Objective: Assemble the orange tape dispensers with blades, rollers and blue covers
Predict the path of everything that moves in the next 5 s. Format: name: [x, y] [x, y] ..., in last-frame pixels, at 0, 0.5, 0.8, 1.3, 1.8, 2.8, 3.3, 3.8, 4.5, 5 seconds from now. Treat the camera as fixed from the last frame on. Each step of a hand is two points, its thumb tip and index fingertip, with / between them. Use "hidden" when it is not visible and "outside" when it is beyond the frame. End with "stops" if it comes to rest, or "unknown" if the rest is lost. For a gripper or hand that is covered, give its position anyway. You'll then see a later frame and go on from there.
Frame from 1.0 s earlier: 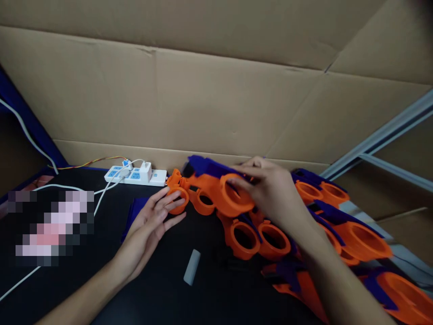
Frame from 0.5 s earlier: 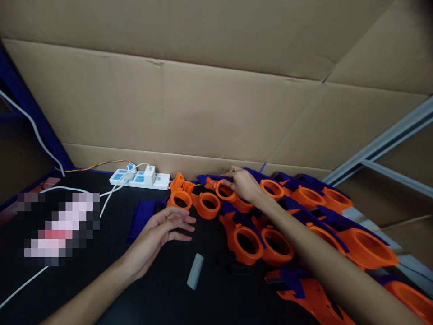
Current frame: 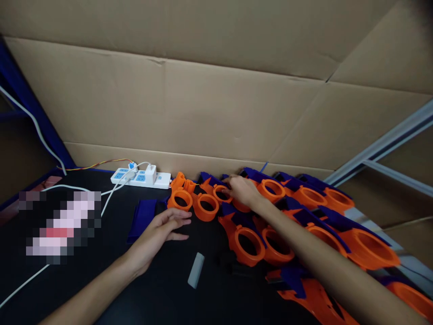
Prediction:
bare orange tape dispenser frame: [204, 204] [203, 202] [201, 194] [163, 230] [188, 258] [178, 262] [168, 250] [169, 255] [180, 264] [176, 263]
small black roller: hidden hidden hidden hidden [204, 219] [184, 221] [177, 206] [180, 212] hidden hidden
stack of silver blades: [196, 270] [196, 270] [196, 270] [196, 270] [196, 270] [196, 270] [193, 275] [191, 263] [199, 262] [199, 262]
left hand: [184, 216]/[191, 216] [185, 216]/[190, 217] [176, 205]/[184, 201] [161, 193]/[171, 191] [192, 222]/[193, 214] [186, 218]/[188, 218] [174, 204]/[182, 210] [181, 215]/[186, 211] [197, 230]/[200, 223] [194, 229]/[197, 222]
right hand: [222, 186]/[222, 182] [207, 212]/[200, 190] [204, 216]/[202, 184] [225, 259]/[210, 251] [217, 229]/[207, 213] [203, 232]/[197, 223] [204, 271]/[194, 276] [203, 260]/[201, 265] [215, 228]/[212, 231] [204, 222]/[203, 224]

